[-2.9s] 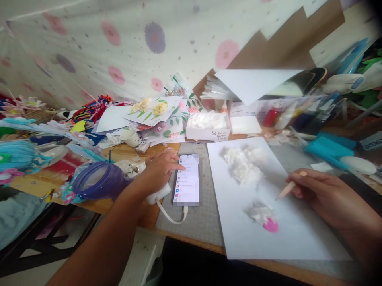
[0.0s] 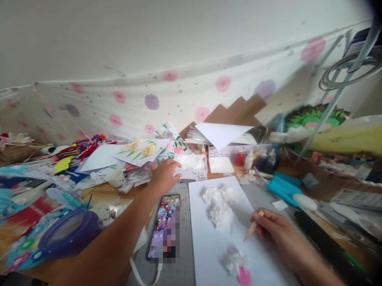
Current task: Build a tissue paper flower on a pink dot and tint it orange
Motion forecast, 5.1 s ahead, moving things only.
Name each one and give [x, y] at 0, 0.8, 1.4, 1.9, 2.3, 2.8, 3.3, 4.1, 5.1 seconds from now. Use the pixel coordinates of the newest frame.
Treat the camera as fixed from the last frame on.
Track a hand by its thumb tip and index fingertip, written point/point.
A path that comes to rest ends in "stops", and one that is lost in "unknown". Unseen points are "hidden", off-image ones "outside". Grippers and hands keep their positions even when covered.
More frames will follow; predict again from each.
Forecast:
wooden stick: [253, 226] [264, 218] [294, 258] [282, 263] [283, 269] [270, 262] [285, 252] [281, 261] [272, 266]
white tissue piece: hidden [223, 211] [253, 249] [259, 266] [249, 261] [250, 259] [249, 260] hidden [250, 258]
left hand: [178, 174]/[182, 167] [223, 212]/[218, 214] [253, 248]/[254, 251] [259, 270]/[259, 272] [249, 258]/[252, 261] [242, 256]/[245, 256] [247, 271]/[255, 267] unknown
right hand: [252, 211]/[255, 226] [266, 212]/[268, 223] [310, 245]/[305, 256] [283, 259]/[282, 269] [287, 262]/[283, 270] [272, 260]/[268, 267] [297, 244]/[293, 254] [287, 254]/[286, 264] [276, 265]/[271, 269]

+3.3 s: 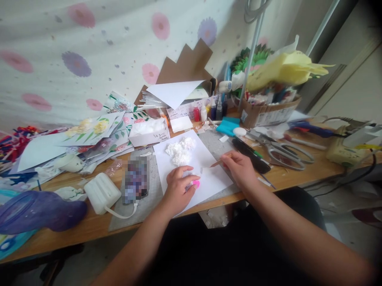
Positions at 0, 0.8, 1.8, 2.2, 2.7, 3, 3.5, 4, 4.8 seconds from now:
wooden stick: [216, 164] [213, 169] [207, 174] [206, 172] [214, 166] [214, 166] [203, 170] [188, 171] [190, 171]
white tissue piece: hidden hidden hidden hidden hidden [150, 151] [187, 172] [182, 169] [184, 170]
right hand: [222, 156]/[221, 163] [215, 163]/[217, 170] [209, 172]/[208, 176] [210, 166]/[212, 173] [217, 160]/[218, 165] [217, 160]/[217, 166] [210, 163]/[207, 167] [194, 166]/[193, 172] [195, 165]/[194, 168]

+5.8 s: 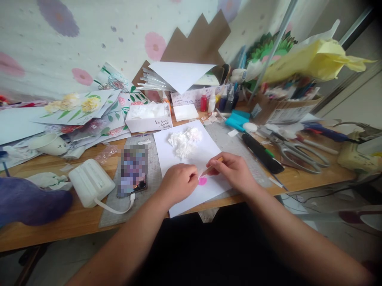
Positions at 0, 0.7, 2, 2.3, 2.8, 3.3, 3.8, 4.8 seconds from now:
wooden stick: [211, 168] [209, 168] [206, 170] [204, 170] [205, 167] [215, 160] [207, 167] [208, 168]
white tissue piece: hidden hidden hidden hidden hidden [147, 141] [186, 161] [197, 177]
left hand: [194, 176]/[193, 183] [196, 173]/[191, 181] [196, 176]/[196, 179] [194, 176]/[195, 178] [174, 163]/[177, 161] [142, 145]/[143, 145] [182, 157]/[182, 159] [196, 175]/[198, 176]
right hand: [210, 162]/[210, 167] [218, 159]/[216, 165] [206, 164]/[208, 170] [202, 165]/[206, 172] [209, 160]/[209, 167] [221, 155]/[218, 161] [210, 160]/[209, 166] [207, 162]/[209, 168]

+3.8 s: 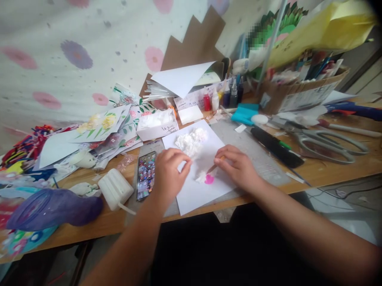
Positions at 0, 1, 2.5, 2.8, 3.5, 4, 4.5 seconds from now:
wooden stick: [214, 167] [214, 169] [212, 168] [220, 161] [226, 157] [229, 157] [226, 159]
white tissue piece: [192, 163] [205, 177] [205, 174] [207, 170] hidden hidden hidden
white tissue piece: hidden hidden hidden hidden [165, 114] [162, 128] [175, 171]
left hand: [188, 160]/[188, 162] [204, 176]/[206, 177] [203, 172]/[204, 173] [200, 171]/[202, 171] [164, 115]/[161, 112] [166, 129]/[166, 132] [173, 179]/[178, 169]
right hand: [215, 160]/[216, 166] [213, 162]/[215, 168] [212, 161]/[214, 167] [224, 151]/[225, 159] [229, 149]/[227, 159] [231, 149]/[229, 158] [231, 150]/[230, 157]

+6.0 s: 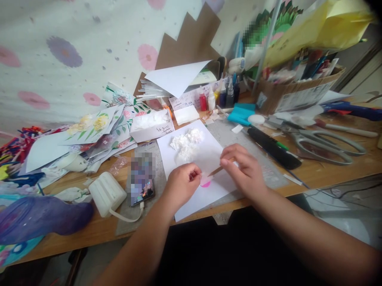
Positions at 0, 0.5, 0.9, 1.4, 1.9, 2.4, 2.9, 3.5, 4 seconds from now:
wooden stick: [218, 169] [212, 172] [209, 169] [216, 163] [213, 168] [213, 168] [214, 165] [213, 170] [210, 174]
white tissue piece: [204, 177] [202, 179] [196, 180] hidden hidden hidden hidden hidden hidden
white tissue piece: hidden hidden hidden [181, 180] [182, 185] [190, 183] [205, 179] [204, 177] [202, 178]
left hand: [198, 176]/[200, 179] [198, 174]/[200, 175] [188, 173]/[191, 174] [177, 184]/[179, 174] [176, 185]/[172, 189] [188, 188]/[189, 177] [202, 180]/[204, 179] [204, 177]/[205, 176] [203, 180]/[202, 174]
right hand: [222, 160]/[223, 166] [213, 165]/[213, 172] [208, 159]/[211, 166] [219, 152]/[219, 160] [214, 157]/[216, 164] [214, 156]/[218, 164] [215, 155]/[218, 163] [214, 162]/[216, 169] [211, 165]/[215, 172]

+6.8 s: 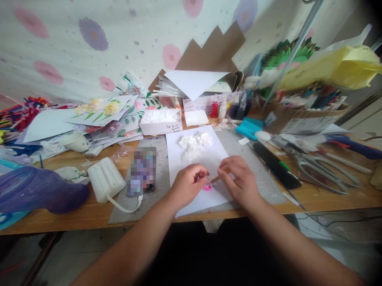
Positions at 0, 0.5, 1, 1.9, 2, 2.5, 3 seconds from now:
wooden stick: [218, 177] [221, 174] [216, 174] [228, 166] [228, 167] [226, 167] [223, 171]
white tissue piece: [208, 181] [207, 182] [199, 181] hidden hidden hidden hidden
white tissue piece: hidden hidden hidden hidden hidden [146, 115] [181, 175]
left hand: [206, 178]/[208, 178] [206, 187]/[206, 182] [200, 172]/[200, 170] [158, 121]/[156, 119] [159, 120]/[157, 118] [145, 114]/[143, 114] [179, 169]/[181, 173]
right hand: [220, 171]/[220, 178] [227, 162]/[226, 169] [221, 165]/[222, 171] [233, 159]/[233, 162] [234, 159]/[233, 162] [232, 160]/[231, 165] [228, 162]/[227, 169]

